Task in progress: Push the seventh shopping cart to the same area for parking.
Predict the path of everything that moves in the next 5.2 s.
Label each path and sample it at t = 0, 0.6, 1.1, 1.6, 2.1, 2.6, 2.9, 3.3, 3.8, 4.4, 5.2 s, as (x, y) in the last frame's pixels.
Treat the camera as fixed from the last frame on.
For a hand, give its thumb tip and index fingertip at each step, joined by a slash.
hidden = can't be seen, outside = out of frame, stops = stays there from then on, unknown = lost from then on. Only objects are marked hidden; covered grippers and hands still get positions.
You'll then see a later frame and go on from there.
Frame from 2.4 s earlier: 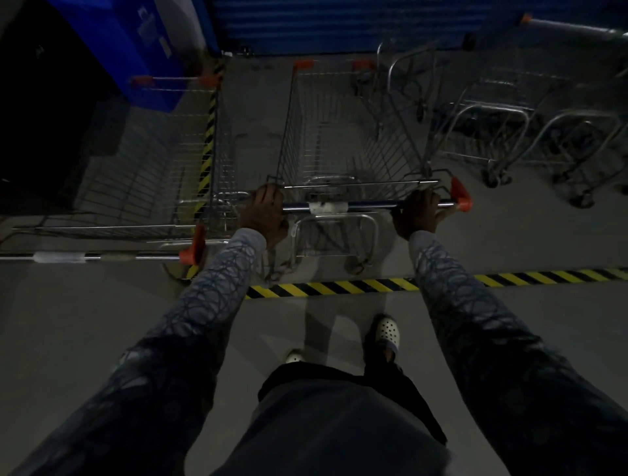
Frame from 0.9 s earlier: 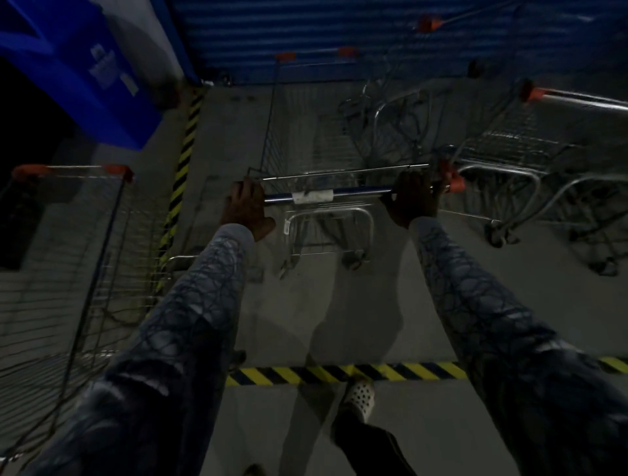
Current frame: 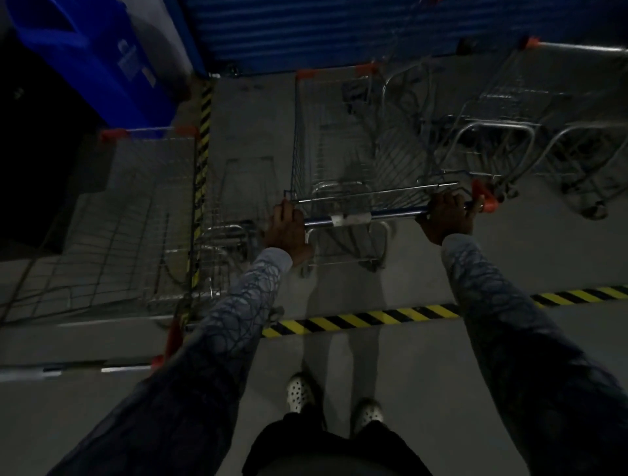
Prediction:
wire shopping cart with white handle label and two orange front corners: (353, 162) (353, 193) (332, 211) (326, 218) (331, 217) (330, 217) (330, 216) (332, 219) (332, 220) (331, 219) (329, 215)
left hand: (307, 248)/(296, 215) (288, 314)/(290, 283) (250, 363)/(245, 319) (205, 368)/(219, 332) (217, 355)/(221, 325) (223, 356)/(221, 324) (225, 358)/(224, 321) (228, 364)/(226, 318) (229, 361)/(228, 330) (176, 335)/(187, 321) (223, 351)/(221, 313)
right hand: (419, 222)/(438, 203) (431, 284)/(450, 270) (401, 320)/(417, 304) (378, 335)/(399, 329) (380, 334)/(397, 323) (378, 328)/(395, 319) (380, 328)/(396, 321) (384, 331)/(401, 322) (383, 333)/(399, 325) (313, 348)/(332, 331) (408, 303)/(433, 293)

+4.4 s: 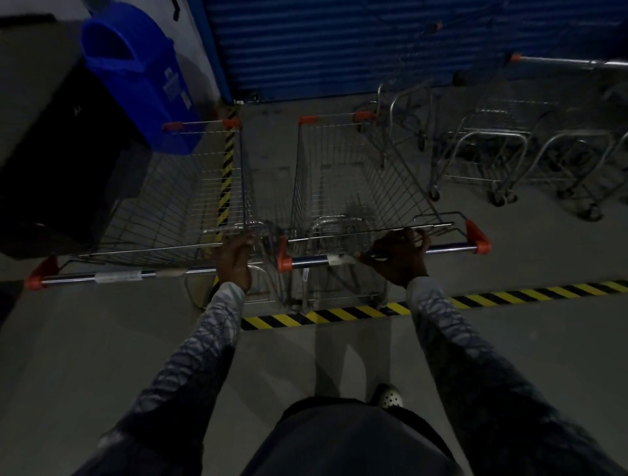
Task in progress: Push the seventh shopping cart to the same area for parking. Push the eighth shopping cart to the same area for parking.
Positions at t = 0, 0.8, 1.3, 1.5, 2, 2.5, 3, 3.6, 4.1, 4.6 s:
wire shopping cart with white handle label and two orange front corners: (353, 201) (351, 199) (343, 198) (343, 198) (347, 197) (352, 196) (348, 195) (321, 210) stops
left hand: (252, 241)/(261, 232) (285, 259)/(282, 234) (284, 260)/(280, 235) (284, 259)/(281, 233) (288, 262)/(283, 238) (364, 291)/(361, 256) (361, 277)/(351, 245) (477, 205)/(460, 177) (490, 153)/(471, 137) (496, 112)/(472, 104)
right hand: (358, 253)/(368, 258) (429, 235)/(449, 232) (430, 229)/(441, 232) (431, 231)/(444, 230) (434, 232)/(453, 231) (431, 233)/(448, 230) (441, 238)/(454, 236) (537, 206)/(537, 207) (550, 159)/(550, 160) (540, 106)/(540, 105)

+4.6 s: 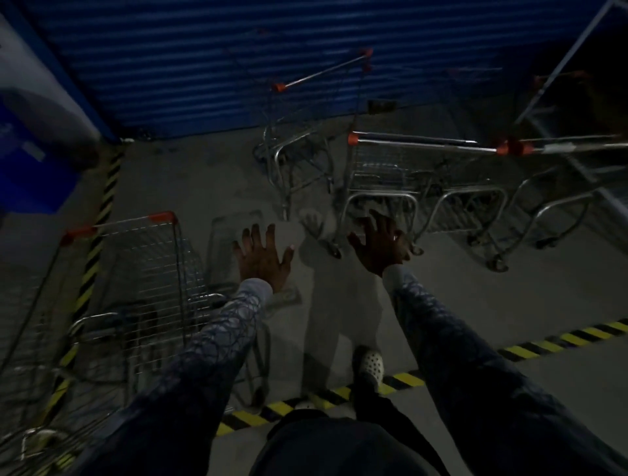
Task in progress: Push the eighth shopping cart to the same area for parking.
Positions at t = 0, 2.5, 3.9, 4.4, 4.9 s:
wire shopping cart with one orange front-right corner: (296, 108) (244, 116) (320, 174) (320, 183) (306, 210)
left hand: (290, 248)/(269, 230) (220, 113)/(208, 121) (288, 228)/(279, 224) (289, 261)/(281, 258) (269, 331)/(246, 320)
right hand: (350, 236)/(358, 225) (282, 101)/(287, 104) (384, 212)/(394, 214) (389, 246)/(406, 246) (364, 318)/(385, 297)

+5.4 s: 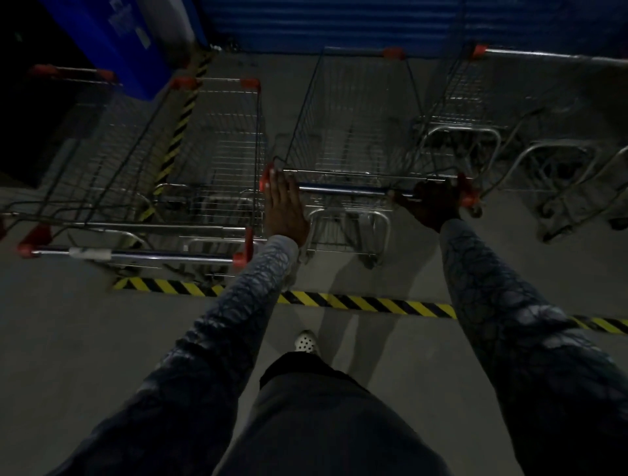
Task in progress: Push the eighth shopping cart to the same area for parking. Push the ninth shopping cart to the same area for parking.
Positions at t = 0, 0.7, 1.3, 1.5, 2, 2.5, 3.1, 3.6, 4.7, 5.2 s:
wire shopping cart with one orange front-right corner: (361, 133) (364, 155) (359, 168) (356, 168) (352, 174) (353, 175) (354, 178) (355, 179) (327, 173) (327, 173)
left hand: (302, 207)/(285, 179) (298, 265)/(290, 226) (275, 270)/(282, 247) (275, 271)/(276, 252) (272, 275)/(269, 254) (272, 273)/(264, 258) (272, 277)/(261, 263) (274, 276)/(266, 259) (416, 262)/(403, 225) (516, 178)/(495, 156)
right hand: (390, 196)/(414, 201) (403, 239)/(427, 245) (415, 250)/(428, 265) (415, 250)/(436, 267) (423, 257)/(434, 262) (440, 250)/(443, 265) (440, 253)/(445, 266) (440, 256)/(442, 273) (516, 241)/(526, 233) (615, 190)/(610, 193)

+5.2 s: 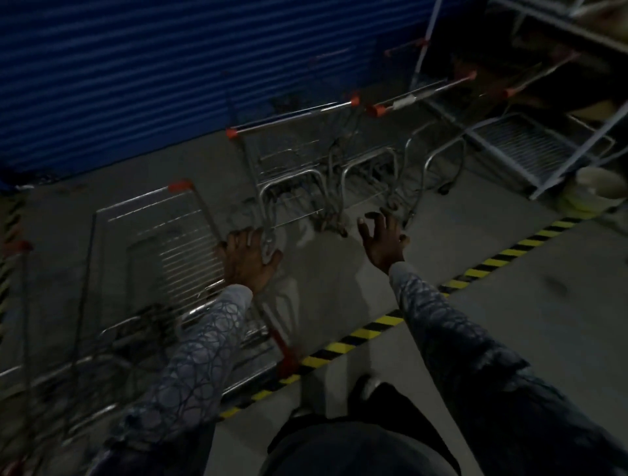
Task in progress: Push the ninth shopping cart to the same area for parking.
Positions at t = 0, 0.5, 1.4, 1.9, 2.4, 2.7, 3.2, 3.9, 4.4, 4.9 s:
wire shopping cart with one orange front-left corner: (285, 142) (285, 142) (242, 92) (240, 96) (238, 100) (259, 125) (283, 156) (305, 200) (320, 220) (324, 228)
left hand: (279, 252)/(261, 234) (302, 169)/(280, 163) (253, 93)/(244, 97) unknown
right hand: (361, 222)/(366, 220) (362, 143)/(363, 138) (288, 70)/(291, 67) unknown

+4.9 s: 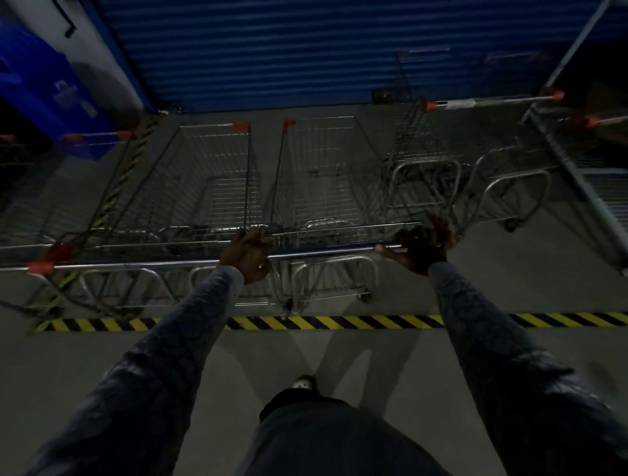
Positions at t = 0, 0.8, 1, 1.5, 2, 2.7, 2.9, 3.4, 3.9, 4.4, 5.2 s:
left hand: (267, 265)/(263, 258) (267, 268)/(262, 255) (265, 270)/(261, 258) (260, 274)/(259, 260) (262, 273)/(260, 261) (258, 273)/(257, 260) (256, 271)/(256, 263) (254, 272)/(255, 262) (252, 274)/(255, 263) (253, 272)/(256, 263) (288, 273)/(284, 249)
right hand: (379, 248)/(394, 245) (380, 246)/(396, 252) (378, 247)/(393, 255) (376, 254)/(391, 263) (410, 246)/(430, 235) (410, 255)/(429, 249) (411, 258)/(425, 264) (409, 257)/(423, 260) (408, 259)/(423, 260) (409, 259)/(423, 258) (411, 255)/(429, 248)

